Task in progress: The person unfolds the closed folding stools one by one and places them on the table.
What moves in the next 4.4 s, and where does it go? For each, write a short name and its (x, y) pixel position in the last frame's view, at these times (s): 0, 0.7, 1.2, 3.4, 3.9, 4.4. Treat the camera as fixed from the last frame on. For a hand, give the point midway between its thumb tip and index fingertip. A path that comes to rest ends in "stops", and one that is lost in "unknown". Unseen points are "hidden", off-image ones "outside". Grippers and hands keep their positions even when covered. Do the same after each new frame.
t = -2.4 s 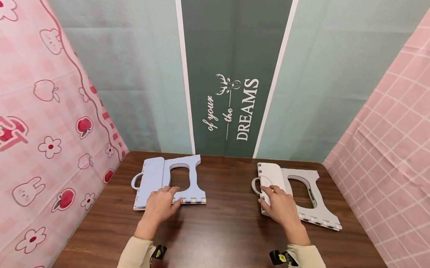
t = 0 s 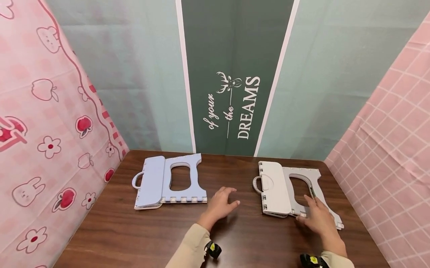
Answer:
left hand: (242, 198) (251, 194) (259, 191) (272, 207) (270, 206) (266, 205)
right hand: (308, 209) (315, 210) (320, 212) unknown

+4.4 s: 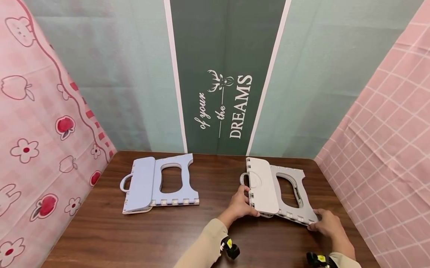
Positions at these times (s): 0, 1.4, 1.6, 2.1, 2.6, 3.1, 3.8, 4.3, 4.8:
white folding stool: (277, 190) (269, 188) (268, 187) (266, 186) (264, 184) (261, 182) (258, 180) (256, 179) (254, 176)
left hand: (259, 206) (253, 201) (252, 200) (250, 197) (251, 191) (251, 190) (252, 185) (254, 183) (256, 179)
right hand: (318, 222) (306, 220) (304, 219) (299, 219) (295, 219) (290, 217) (284, 217) (279, 217) (273, 216)

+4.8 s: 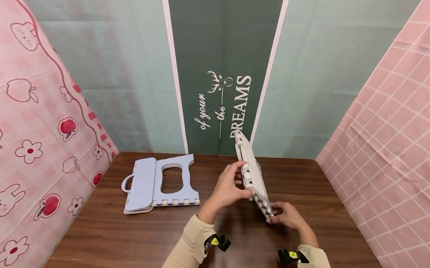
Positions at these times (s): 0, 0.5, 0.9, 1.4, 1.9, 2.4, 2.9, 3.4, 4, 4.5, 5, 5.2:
left hand: (255, 179) (259, 177) (260, 174) (264, 173) (266, 172) (273, 172) stops
right hand: (273, 217) (273, 217) (269, 216) (265, 217) (263, 218) (260, 218) (260, 218) (259, 217) (263, 207) (262, 206) (260, 209) (260, 210)

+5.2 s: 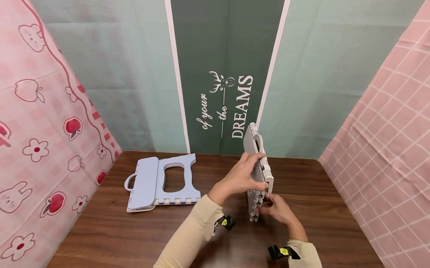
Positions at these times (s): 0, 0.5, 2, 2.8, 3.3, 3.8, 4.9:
left hand: (272, 171) (268, 174) (256, 194) (260, 199) (260, 201) stops
right hand: (262, 209) (261, 209) (260, 208) (261, 208) (261, 208) (264, 209) (274, 208)

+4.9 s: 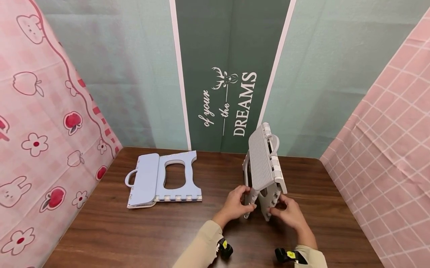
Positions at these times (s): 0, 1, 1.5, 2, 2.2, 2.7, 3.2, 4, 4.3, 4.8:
white folding stool: (265, 170) (268, 171) (271, 171) (273, 172) (274, 172) (276, 173) stops
left hand: (258, 201) (257, 200) (256, 200) (257, 200) (257, 200) (258, 200) (258, 200) (262, 198) (261, 192) (262, 188)
right hand: (275, 207) (284, 207) (288, 206) (292, 207) (294, 207) (298, 207) (298, 208) (300, 209) (306, 208) (313, 206)

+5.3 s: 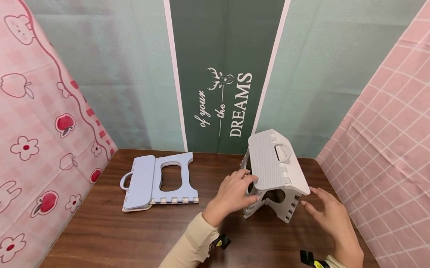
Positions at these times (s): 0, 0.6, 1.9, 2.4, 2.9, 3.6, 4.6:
left hand: (263, 189) (274, 185) (280, 186) (282, 186) (282, 188) (284, 191) (242, 182)
right hand: (313, 198) (307, 188) (296, 181) (297, 184) (297, 186) (295, 188) (265, 186)

